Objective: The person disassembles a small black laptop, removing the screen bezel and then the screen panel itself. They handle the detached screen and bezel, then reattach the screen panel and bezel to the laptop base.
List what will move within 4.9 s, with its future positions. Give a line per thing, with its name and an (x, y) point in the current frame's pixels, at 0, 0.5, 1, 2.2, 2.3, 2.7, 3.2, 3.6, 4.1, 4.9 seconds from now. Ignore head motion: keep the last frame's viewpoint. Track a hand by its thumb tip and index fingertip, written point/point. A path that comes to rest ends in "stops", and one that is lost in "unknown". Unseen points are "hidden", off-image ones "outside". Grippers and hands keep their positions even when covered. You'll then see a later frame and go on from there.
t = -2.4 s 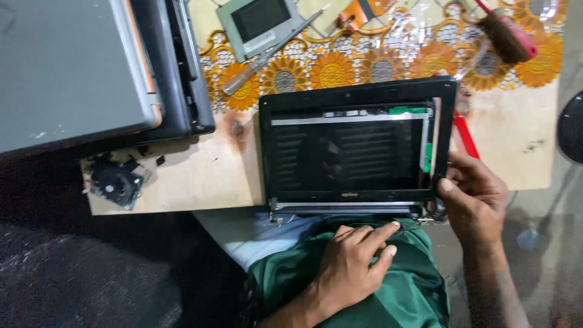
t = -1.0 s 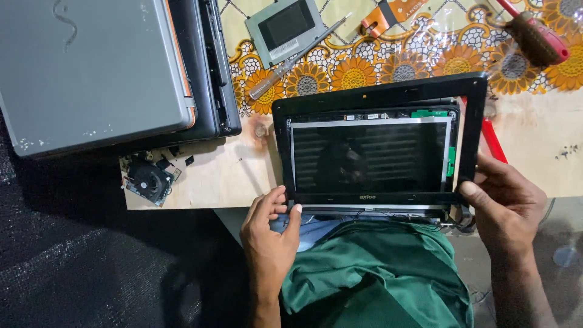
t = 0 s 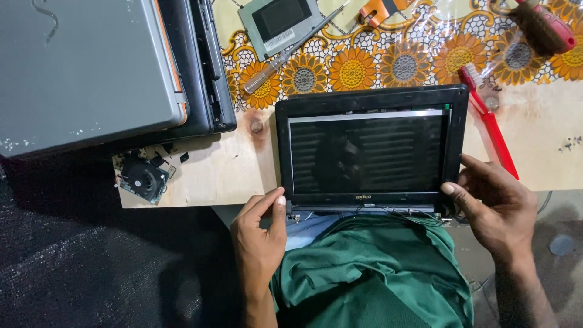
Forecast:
black screen bezel: (369, 149) (368, 152) (365, 153) (364, 158) (364, 160) (364, 171) (369, 207) (354, 225) (335, 243) (328, 274)
black laptop screen panel with lid and hinges: (366, 157) (366, 157) (366, 157) (365, 160) (365, 162) (364, 172) (365, 210) (350, 227) (331, 245) (319, 278)
left hand: (281, 199)/(284, 189) (285, 202)/(284, 191) (289, 204)/(288, 193) (289, 193)/(282, 176) (290, 193)/(283, 177) (288, 204)/(283, 186) (273, 208)/(271, 225) (265, 226)/(278, 199) (252, 217)/(256, 196) (275, 268)/(284, 260)
right hand: (445, 187)/(461, 156) (445, 192)/(460, 162) (445, 195)/(459, 162) (445, 199)/(456, 176) (447, 199)/(457, 176) (451, 206)/(455, 188) (464, 225)/(448, 175) (449, 188)/(434, 168) (411, 210)/(407, 211) (387, 268)/(402, 252)

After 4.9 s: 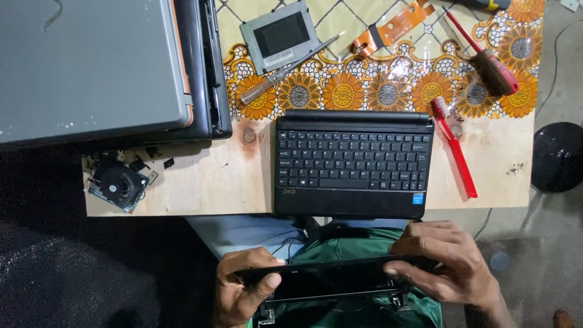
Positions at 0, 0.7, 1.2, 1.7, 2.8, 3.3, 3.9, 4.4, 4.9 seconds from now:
black screen bezel: (330, 280) (315, 288) (322, 284) (333, 280) (373, 253) (369, 253) (363, 234) (348, 245) (355, 265)
black laptop screen panel with lid and hinges: (330, 280) (314, 288) (318, 284) (329, 281) (371, 254) (368, 254) (362, 234) (349, 245) (356, 266)
left hand: (278, 275)/(283, 268) (298, 294)/(296, 282) (279, 298)/(282, 274) (288, 281)/(282, 282) (306, 287)/(297, 282) (303, 261)/(293, 280) (269, 254)/(272, 239) (263, 246)/(277, 233) (277, 253)/(276, 249)
right hand: (386, 271)/(398, 256) (341, 291)/(343, 263) (362, 272)/(374, 264) (374, 257)/(381, 256) (421, 220)/(422, 219) (404, 217)/(402, 207) (449, 203)/(447, 173) (455, 204)/(436, 193) (414, 240)/(401, 236)

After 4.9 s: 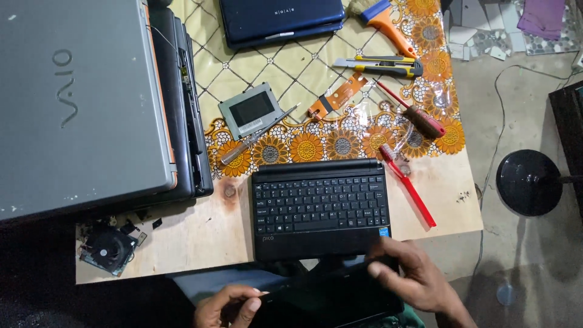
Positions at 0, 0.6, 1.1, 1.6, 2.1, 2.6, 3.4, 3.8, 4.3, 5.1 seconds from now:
black screen bezel: (328, 299) (325, 304) (326, 289) (323, 289) (341, 301) (340, 293) (338, 285) (337, 293) (335, 295) (313, 296)
black laptop screen panel with lid and hinges: (328, 299) (325, 304) (326, 289) (323, 289) (341, 301) (340, 293) (338, 285) (337, 293) (335, 295) (313, 296)
left hand: (259, 297)/(258, 294) (310, 289)/(305, 288) (290, 275)/(290, 278) (290, 274)/(290, 272) (350, 266)/(335, 265) (358, 277)/(332, 264) (364, 281)/(325, 267) (358, 276)/(321, 261) (358, 277)/(317, 263) (287, 268)/(293, 262)
right hand: (372, 267)/(364, 265) (342, 289)/(351, 286) (364, 278)/(358, 255) (357, 283)/(354, 255) (369, 297)/(366, 257) (371, 303)/(371, 262) (373, 309)/(373, 276) (367, 320)/(358, 281) (363, 317)/(370, 298) (359, 311)/(355, 263)

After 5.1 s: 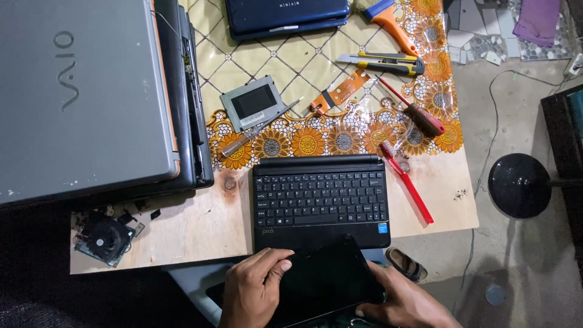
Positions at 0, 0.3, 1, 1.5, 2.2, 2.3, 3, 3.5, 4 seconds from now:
black screen bezel: (312, 287) (310, 284) (312, 254) (327, 238) (322, 222) (315, 221) (286, 232) (296, 233) (300, 234)
black laptop screen panel with lid and hinges: (312, 287) (310, 284) (312, 254) (327, 238) (322, 222) (315, 221) (286, 232) (296, 233) (300, 234)
left hand: (287, 259)/(293, 253) (289, 260)/(293, 246) (255, 303)/(251, 278) (267, 297)/(262, 254) (251, 271)/(242, 251) (242, 270)/(236, 251) (204, 278)/(210, 251) (192, 277)/(193, 256) (196, 274)/(204, 252)
right hand: (356, 303)/(352, 257) (352, 307)/(349, 264) (368, 280)/(370, 249) (388, 252)/(399, 238) (415, 244)/(404, 236) (406, 236)/(385, 252) (385, 243)/(345, 254) (434, 239)/(420, 211) (410, 269)/(410, 252)

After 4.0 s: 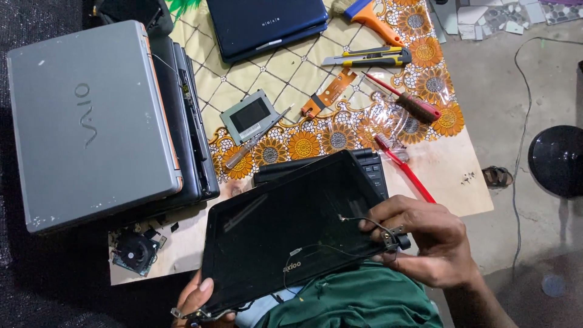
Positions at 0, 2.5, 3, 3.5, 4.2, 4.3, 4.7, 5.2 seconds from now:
black screen bezel: (291, 234) (284, 250) (265, 276) (271, 274) (276, 280) (277, 280) (277, 281) (300, 242)
black laptop screen panel with lid and hinges: (291, 234) (284, 250) (265, 276) (271, 274) (276, 280) (277, 280) (277, 281) (300, 242)
left hand: (208, 279)/(217, 260) (207, 286)/(211, 259) (215, 290)/(209, 276) (214, 296)/(218, 281) (215, 302)/(225, 287) (220, 300)/(224, 288) (212, 298)/(222, 285) (235, 274)/(233, 243)
right hand: (372, 256)/(373, 241) (361, 236)/(361, 212) (342, 268)/(340, 251) (347, 270)/(341, 251) (354, 267)/(350, 258) (355, 267)/(351, 257) (354, 268)/(350, 251) (366, 213)/(366, 216)

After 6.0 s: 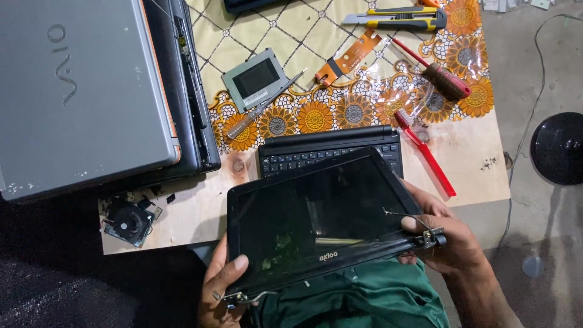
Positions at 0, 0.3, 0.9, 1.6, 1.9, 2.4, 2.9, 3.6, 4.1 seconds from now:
black screen bezel: (319, 221) (319, 218) (313, 202) (328, 197) (328, 188) (335, 180) (328, 183) (305, 198) (294, 207)
black laptop screen panel with lid and hinges: (319, 221) (319, 218) (313, 202) (328, 197) (328, 188) (335, 180) (328, 183) (305, 198) (294, 207)
left hand: (242, 259)/(238, 225) (249, 273)/(241, 224) (257, 271)/(240, 221) (271, 269)/(247, 213) (285, 272)/(257, 212) (304, 264)/(256, 209) (293, 270)/(258, 214) (276, 270)/(251, 220) (254, 278)/(229, 234)
right hand: (407, 221)/(375, 180) (404, 224)/(370, 178) (446, 181)/(396, 173) (407, 225)/(406, 169) (377, 217)/(389, 173) (375, 223)/(390, 188) (386, 223)/(397, 176) (398, 241)/(393, 204) (410, 230)/(398, 231)

